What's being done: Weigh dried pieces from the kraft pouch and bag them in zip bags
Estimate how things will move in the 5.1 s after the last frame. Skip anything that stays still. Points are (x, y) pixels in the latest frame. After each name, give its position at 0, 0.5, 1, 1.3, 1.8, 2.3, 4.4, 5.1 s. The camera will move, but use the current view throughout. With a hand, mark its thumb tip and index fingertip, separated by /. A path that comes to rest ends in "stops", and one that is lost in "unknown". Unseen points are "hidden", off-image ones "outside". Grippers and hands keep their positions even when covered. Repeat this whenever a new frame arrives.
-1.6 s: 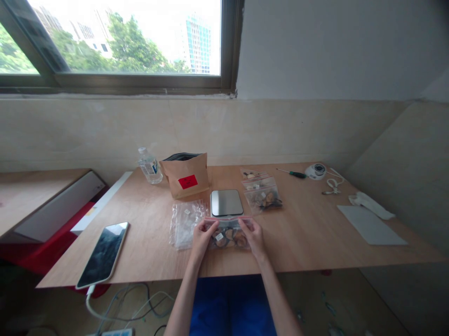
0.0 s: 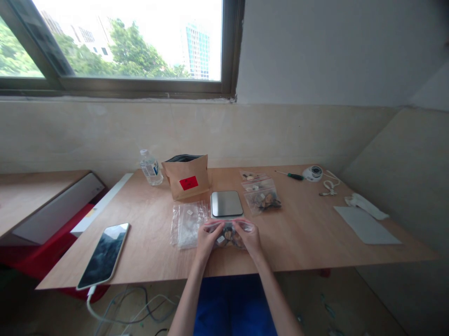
clear zip bag of dried pieces: (228, 234) (228, 231) (230, 230) (235, 228) (250, 228) (266, 205) stops
kraft pouch with red label: (187, 177) (187, 177) (187, 177) (187, 177) (187, 177) (187, 177) (198, 199) (199, 195)
left hand: (224, 224)/(225, 224) (224, 221)/(223, 221) (225, 218)/(227, 221) (223, 212)/(230, 221) (216, 206)/(232, 210) (187, 195)/(193, 190) (194, 205)/(194, 200) (189, 194)/(188, 193)
right hand: (233, 222)/(233, 222) (231, 219)/(231, 220) (238, 216)/(235, 221) (247, 211)/(241, 219) (276, 202)/(260, 215) (276, 206)/(287, 198) (185, 204)/(182, 199) (210, 216)/(198, 207)

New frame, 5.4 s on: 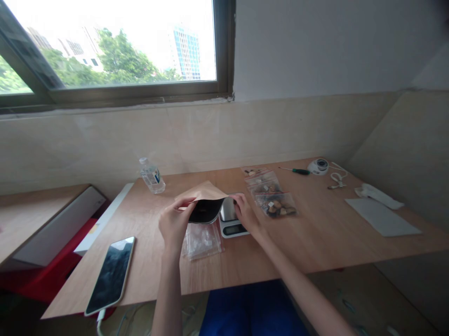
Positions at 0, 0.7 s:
right hand: (237, 203)/(228, 197) (222, 216)/(219, 204)

